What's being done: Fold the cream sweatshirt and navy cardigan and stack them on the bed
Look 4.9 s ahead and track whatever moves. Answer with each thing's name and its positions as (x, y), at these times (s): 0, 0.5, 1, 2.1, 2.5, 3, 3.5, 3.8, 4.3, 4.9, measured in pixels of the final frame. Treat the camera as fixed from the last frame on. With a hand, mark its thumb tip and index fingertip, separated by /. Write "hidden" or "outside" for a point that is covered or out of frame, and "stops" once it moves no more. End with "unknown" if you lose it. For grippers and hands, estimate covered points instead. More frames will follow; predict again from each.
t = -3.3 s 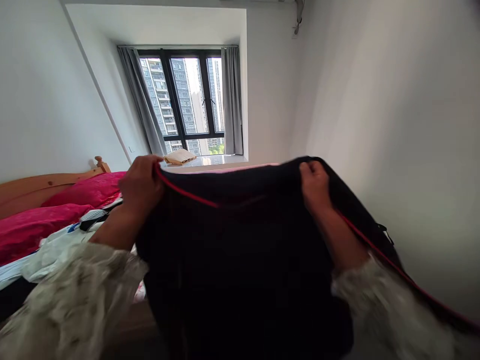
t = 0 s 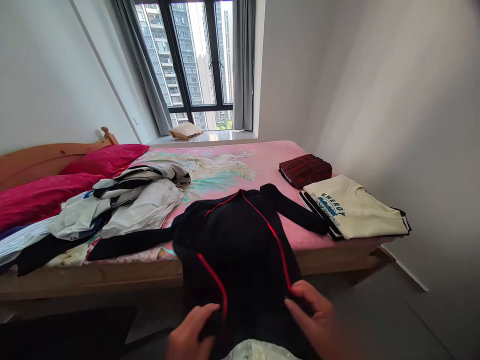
left hand: (205, 330)/(211, 313) (237, 335)/(252, 318) (240, 336)/(254, 318) (249, 331)/(253, 301) (251, 326)/(250, 305) (246, 327)/(246, 314) (252, 324)/(253, 312) (247, 317)/(240, 314) (255, 334)/(259, 340) (242, 292)/(248, 288)
right hand: (290, 303)/(291, 300) (257, 325)/(256, 328) (255, 326)/(258, 329) (262, 335)/(260, 334) (259, 331)/(258, 333) (269, 299)/(271, 305) (268, 329)/(261, 323) (260, 324)/(255, 320) (254, 301)/(258, 290) (256, 290)/(258, 295)

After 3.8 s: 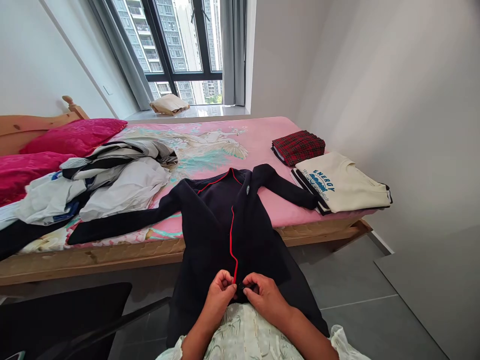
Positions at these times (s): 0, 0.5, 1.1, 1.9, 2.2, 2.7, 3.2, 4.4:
navy cardigan with red trim: (227, 245) (227, 244) (230, 242) (228, 240) (226, 237) (227, 238) (227, 236) (222, 229)
left hand: (236, 285)/(229, 283) (243, 299)/(246, 304) (231, 264)/(237, 260) (227, 262)/(234, 260) (234, 260)/(235, 259) (234, 261)/(235, 260) (237, 259)/(231, 257) (196, 193)/(192, 192)
right hand: (247, 291)/(243, 287) (242, 271)/(247, 262) (245, 261)/(246, 266) (250, 258)/(252, 262) (243, 260)/(242, 265) (240, 260)/(240, 261) (244, 263)/(241, 264) (238, 265)/(241, 265)

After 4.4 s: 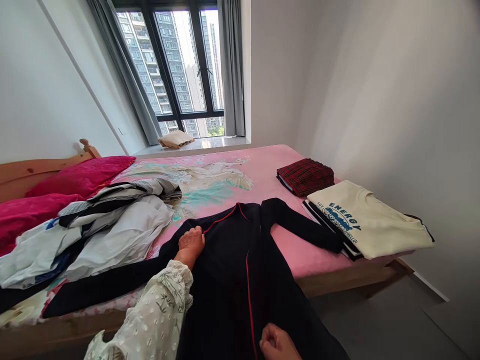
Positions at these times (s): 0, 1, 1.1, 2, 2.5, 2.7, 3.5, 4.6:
navy cardigan with red trim: (236, 285) (237, 275) (237, 274) (238, 271) (240, 274) (243, 277) (241, 285) (254, 318)

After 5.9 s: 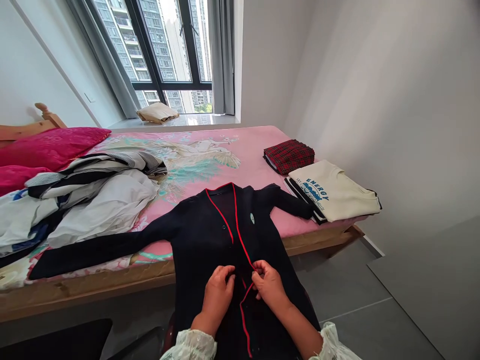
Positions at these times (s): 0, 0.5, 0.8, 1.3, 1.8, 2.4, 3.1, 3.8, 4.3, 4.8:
left hand: (234, 274)/(238, 270) (235, 275)/(240, 276) (237, 276)/(237, 279) (237, 276)/(232, 279) (237, 271)/(231, 271) (240, 275)/(238, 271) (238, 224)/(228, 234) (229, 241)/(237, 236) (215, 246)/(217, 251) (209, 275)/(217, 278)
right hand: (253, 272)/(252, 268) (248, 278)/(248, 281) (246, 276)/(244, 280) (242, 280)/(242, 279) (243, 277)/(243, 276) (242, 255)/(241, 259) (238, 226)/(240, 231) (238, 234)/(232, 234) (239, 262)/(237, 262) (243, 272)/(227, 276)

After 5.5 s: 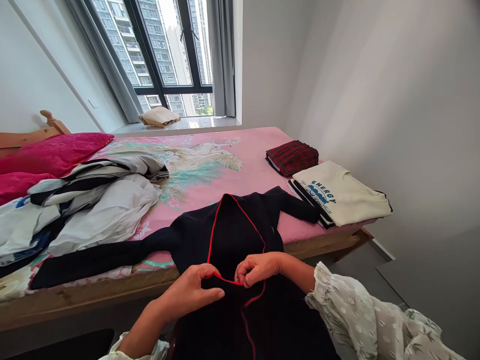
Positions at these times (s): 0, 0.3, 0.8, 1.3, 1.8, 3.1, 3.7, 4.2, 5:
left hand: (220, 291)/(219, 289) (224, 287)/(232, 287) (231, 287)/(234, 289) (232, 284)/(234, 290) (232, 288)/(235, 295) (209, 285)/(215, 284) (216, 276)/(222, 277) (230, 286)/(223, 293) (215, 279)/(217, 280)
right hand: (246, 287)/(246, 289) (251, 291)/(247, 293) (247, 289)/(246, 290) (242, 292)/(242, 293) (242, 291)/(237, 297) (246, 302)/(245, 310) (241, 298)/(242, 313) (241, 289)/(236, 287) (247, 286)/(243, 288)

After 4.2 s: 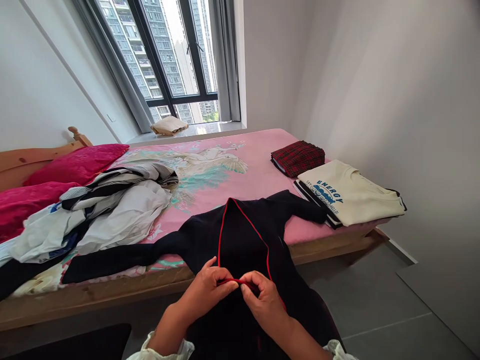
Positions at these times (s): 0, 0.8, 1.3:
left hand: (235, 283)/(229, 289) (221, 276)/(222, 276) (229, 283)/(235, 285)
right hand: (245, 286)/(241, 284) (252, 284)/(249, 286) (249, 286)/(248, 293)

